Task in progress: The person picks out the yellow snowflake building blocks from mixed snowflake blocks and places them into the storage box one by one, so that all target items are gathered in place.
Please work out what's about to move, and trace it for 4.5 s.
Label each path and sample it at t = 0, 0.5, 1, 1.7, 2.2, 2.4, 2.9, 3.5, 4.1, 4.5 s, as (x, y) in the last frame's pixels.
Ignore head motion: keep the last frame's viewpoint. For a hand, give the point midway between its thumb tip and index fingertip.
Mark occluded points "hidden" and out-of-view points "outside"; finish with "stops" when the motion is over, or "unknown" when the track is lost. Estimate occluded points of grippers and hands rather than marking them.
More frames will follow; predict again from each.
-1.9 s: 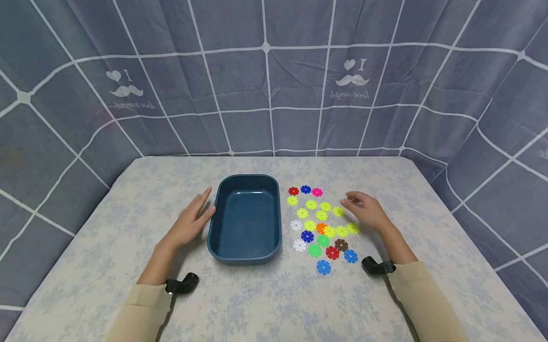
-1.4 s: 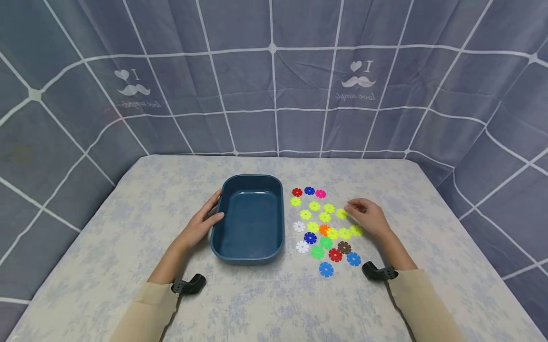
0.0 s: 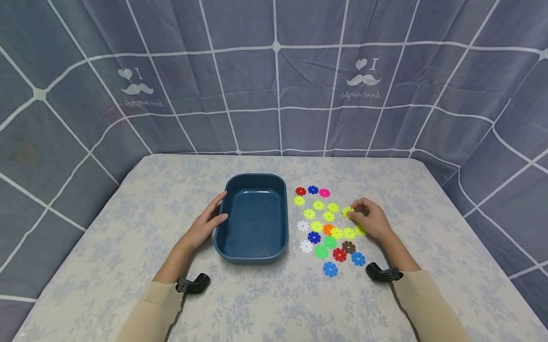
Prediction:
yellow snowflake block: (348, 212) (349, 211) (352, 207) (348, 197) (335, 194) (330, 193) (321, 190) (311, 186) (301, 182) (292, 182)
right hand: (348, 211) (351, 209) (353, 204) (348, 194) (335, 192) (330, 190) (320, 188) (310, 183) (300, 179) (291, 179)

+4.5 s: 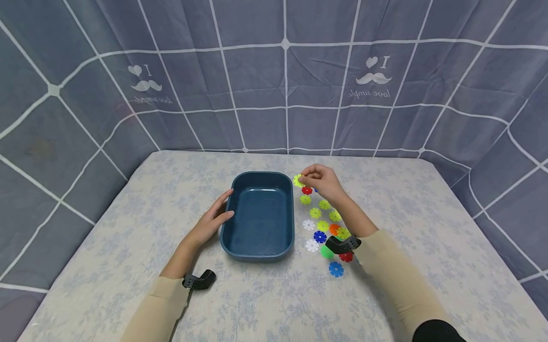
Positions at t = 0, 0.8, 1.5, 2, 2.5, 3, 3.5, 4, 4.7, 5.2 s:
yellow snowflake block: (299, 181) (282, 182) (265, 183) (253, 182) (247, 184) (247, 188) (249, 195) stops
right hand: (298, 178) (280, 179) (264, 180) (252, 180) (245, 180) (245, 184) (247, 193) stops

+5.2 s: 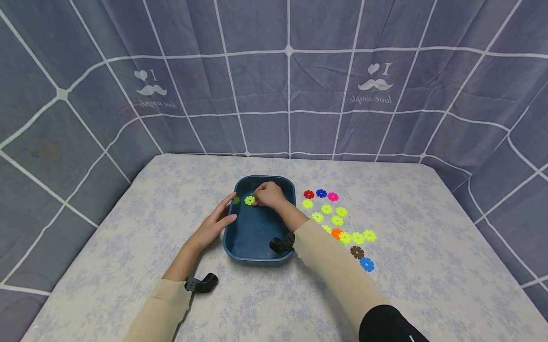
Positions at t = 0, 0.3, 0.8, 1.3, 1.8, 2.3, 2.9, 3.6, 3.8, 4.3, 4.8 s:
right hand: (250, 196) (250, 190) (253, 188) (263, 189) (287, 194) (309, 202) (338, 204) (370, 217) (374, 222) (369, 232) (369, 236)

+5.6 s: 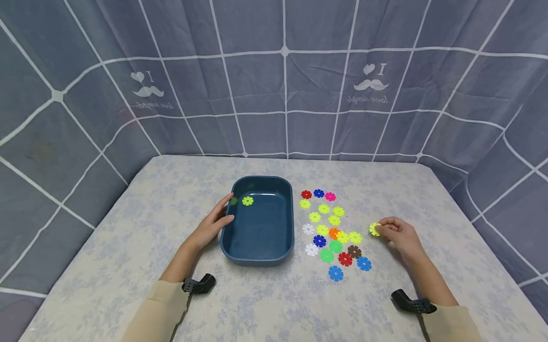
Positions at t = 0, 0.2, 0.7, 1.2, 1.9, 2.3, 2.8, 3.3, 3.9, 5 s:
yellow snowflake block: (375, 229) (375, 228) (375, 224) (350, 216) (320, 208) (304, 207) (284, 205) (270, 204) (252, 200) (246, 198)
right hand: (374, 225) (376, 224) (374, 220) (348, 213) (319, 206) (302, 204) (282, 203) (268, 200) (249, 197) (243, 196)

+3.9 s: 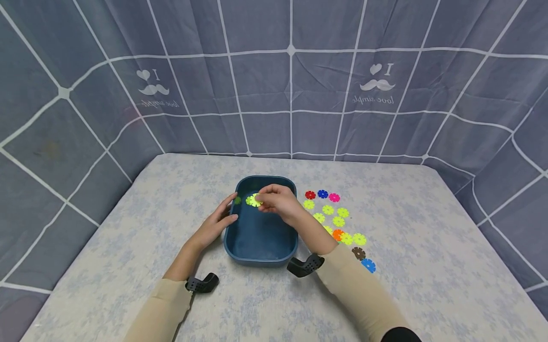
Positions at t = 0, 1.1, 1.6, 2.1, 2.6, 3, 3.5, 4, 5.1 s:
yellow snowflake block: (256, 199) (249, 197) (249, 204) (248, 212) stops
right hand: (253, 197) (247, 195) (246, 202) (247, 210) (247, 209) (247, 209) (248, 208) (249, 205) (257, 189)

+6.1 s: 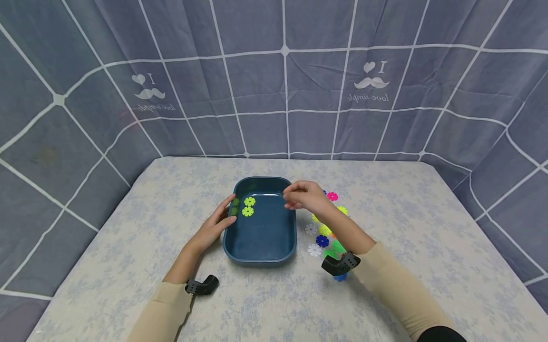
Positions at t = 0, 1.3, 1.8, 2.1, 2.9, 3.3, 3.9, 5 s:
yellow snowflake block: (358, 237) (358, 237) (358, 237) (358, 237) (360, 234) (360, 233) (359, 230) (320, 209)
right hand: (281, 194) (329, 212) (355, 223) (357, 229) (356, 235) (357, 234) (358, 227) (318, 206)

